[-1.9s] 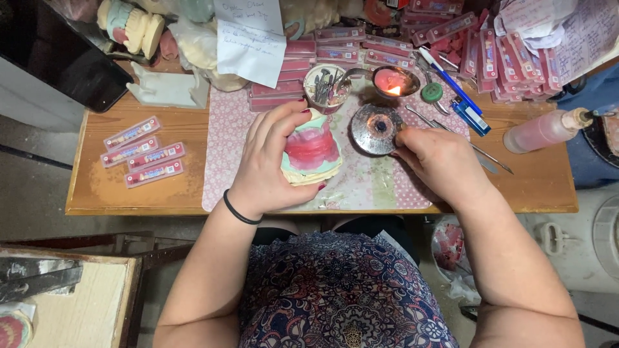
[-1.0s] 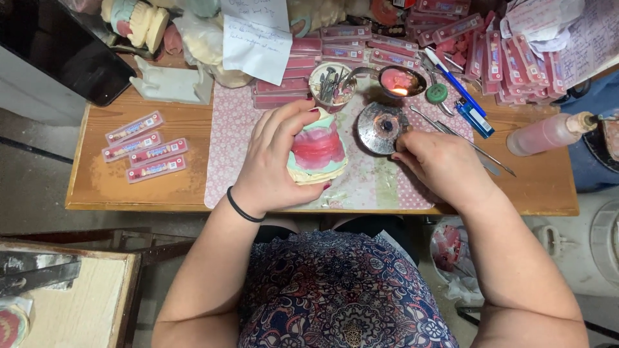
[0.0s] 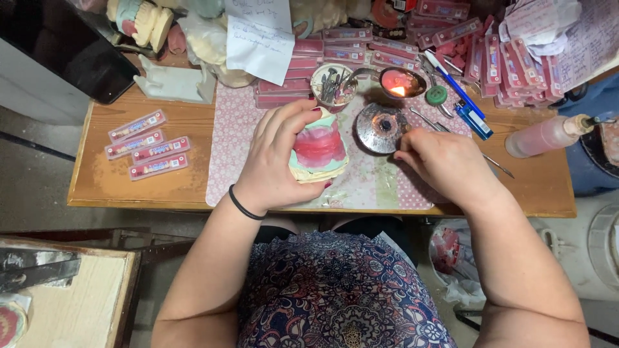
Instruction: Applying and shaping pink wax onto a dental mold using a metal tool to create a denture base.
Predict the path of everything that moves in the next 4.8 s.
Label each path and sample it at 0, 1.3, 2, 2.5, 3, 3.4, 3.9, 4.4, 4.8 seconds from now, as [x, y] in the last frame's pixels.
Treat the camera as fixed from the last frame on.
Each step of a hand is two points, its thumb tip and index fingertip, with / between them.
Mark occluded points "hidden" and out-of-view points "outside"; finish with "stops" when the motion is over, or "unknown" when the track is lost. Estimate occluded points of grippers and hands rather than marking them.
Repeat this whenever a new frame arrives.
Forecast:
right hand: [399, 155]/[407, 149] [376, 155]/[386, 150] [446, 110]/[457, 112] [448, 70]/[435, 53] [408, 150]/[408, 140] [404, 149]/[406, 139] [408, 148]/[411, 143] [440, 108]/[458, 96] [439, 82]/[435, 77]

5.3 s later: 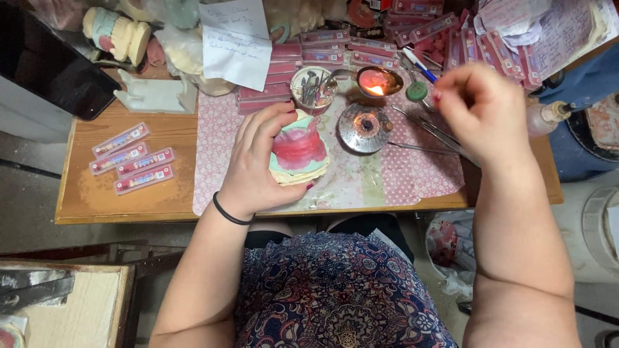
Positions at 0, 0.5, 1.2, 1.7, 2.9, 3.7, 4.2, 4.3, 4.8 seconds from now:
round metal alcohol burner: [365, 129] [365, 129] [364, 128] [368, 135] [371, 139] [378, 133] stops
double-ended metal wax spatula: [422, 148] [419, 149] [437, 149] [451, 149] stops
left hand: [314, 176]/[294, 117] [316, 178]/[296, 119] [314, 176]/[296, 119] [314, 177]/[296, 118] [312, 179]/[293, 112] [303, 172]/[280, 106] stops
right hand: [440, 91]/[439, 90] [423, 159]/[415, 153] [369, 162]/[389, 116] [364, 167]/[384, 115] [361, 168]/[394, 118] [375, 166]/[423, 104] [452, 61]/[452, 56] [441, 55]/[445, 56] [444, 48]/[443, 46]

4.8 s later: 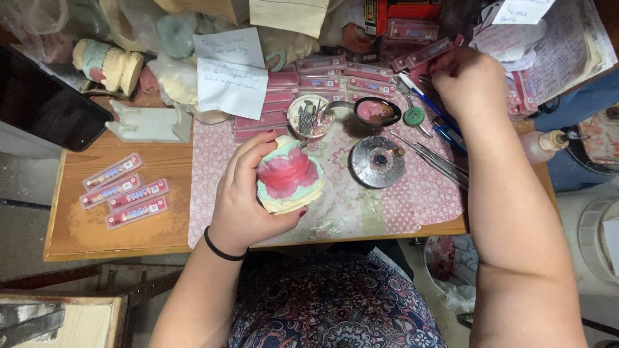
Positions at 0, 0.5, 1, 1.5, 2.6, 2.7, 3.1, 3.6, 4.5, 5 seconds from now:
dental mold with pink wax on articulator: [289, 175] [286, 174] [290, 176] [290, 177] [275, 211] [279, 208] [297, 195] [285, 190] [285, 192] [281, 195]
long thin metal wax carver: [428, 155] [428, 155] [428, 155] [428, 155] [428, 155] [428, 155] [428, 155] [428, 155] [446, 162] [444, 194]
left hand: [304, 204]/[274, 146] [301, 202]/[274, 146] [303, 204]/[276, 147] [306, 209]/[274, 147] [287, 244]/[254, 185] [291, 239]/[263, 178] [303, 226]/[286, 162] [289, 223]/[268, 164] stops
right hand: [441, 74]/[439, 71] [390, 102]/[378, 91] [462, 129]/[459, 121] [444, 171]/[443, 165] [330, 227]/[330, 225] [370, 199]/[372, 201] [463, 168]/[461, 164] [464, 176]/[457, 166] [458, 182]/[453, 158] [397, 198]/[400, 193]

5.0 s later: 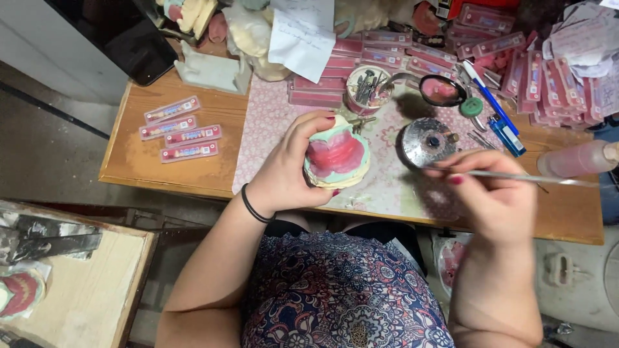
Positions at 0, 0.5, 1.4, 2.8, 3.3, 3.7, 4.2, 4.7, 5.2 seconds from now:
dental mold with pink wax on articulator: [337, 154] [333, 155] [332, 153] [331, 153] [330, 155] [332, 156] [339, 154] [351, 145] [357, 144]
long thin metal wax carver: [508, 177] [434, 167] [434, 155] [429, 142] [419, 177] [408, 204] [410, 202] [457, 181] [524, 157]
left hand: [335, 186]/[331, 124] [325, 186]/[332, 121] [323, 185]/[331, 120] [322, 185]/[330, 122] [325, 186]/[330, 122] [329, 189]/[334, 120] [344, 203]/[338, 108] [351, 143]/[355, 95] [351, 136]/[354, 97]
right hand: [452, 177]/[456, 172] [382, 161]/[401, 158] [378, 154]/[395, 151] [359, 157]/[374, 151] [356, 161]/[365, 164] [355, 170]/[365, 179] [374, 178]/[383, 183] [411, 170]/[429, 168] [529, 165]/[534, 140]

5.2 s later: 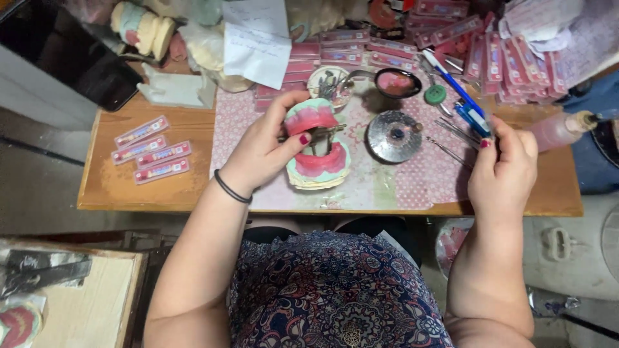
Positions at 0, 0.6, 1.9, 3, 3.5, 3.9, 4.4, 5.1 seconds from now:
double-ended metal wax spatula: [456, 157] [456, 157] [465, 157] [436, 148] stops
long thin metal wax carver: [484, 137] [459, 127] stops
left hand: [309, 136]/[307, 98] [303, 139]/[299, 98] [300, 140]/[294, 99] [301, 135]/[299, 97] [301, 134]/[299, 96] [303, 137]/[301, 98] [296, 126]/[301, 94] [284, 144]/[272, 91]
right hand: [492, 144]/[493, 119] [481, 143]/[463, 130] [452, 150]/[453, 128] [434, 145]/[423, 136] [440, 144]/[426, 135] [439, 145]/[426, 136] [440, 145]/[426, 136] [441, 147]/[426, 129]

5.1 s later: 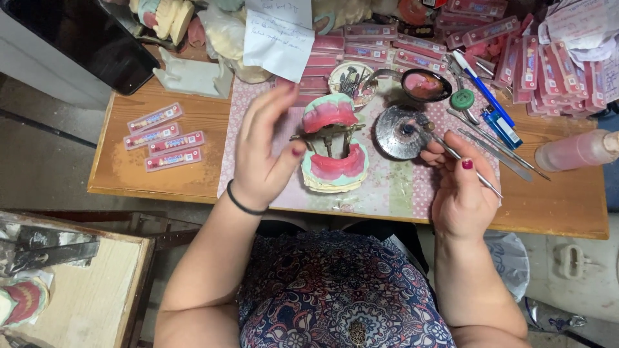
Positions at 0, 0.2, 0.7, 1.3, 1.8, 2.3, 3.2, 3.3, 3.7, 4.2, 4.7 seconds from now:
double-ended metal wax spatula: [462, 161] [448, 185] [401, 208] [393, 212] [369, 219] [364, 219] [404, 206] [410, 194] [411, 188] [411, 183] [394, 208]
left hand: [302, 147]/[293, 90] [352, 214]/[339, 157] [356, 188]/[353, 152] [357, 186]/[353, 154] [350, 185]/[352, 153] [349, 185]/[352, 153] [356, 188]/[350, 153] stops
right hand: [465, 159]/[451, 138] [428, 176]/[424, 154] [364, 192]/[386, 199] [357, 185]/[374, 201] [347, 186]/[361, 204] [346, 187]/[355, 202] [363, 183]/[381, 195] [364, 179]/[383, 189] [364, 180]/[383, 186] [364, 179]/[383, 183] [356, 183]/[372, 197]

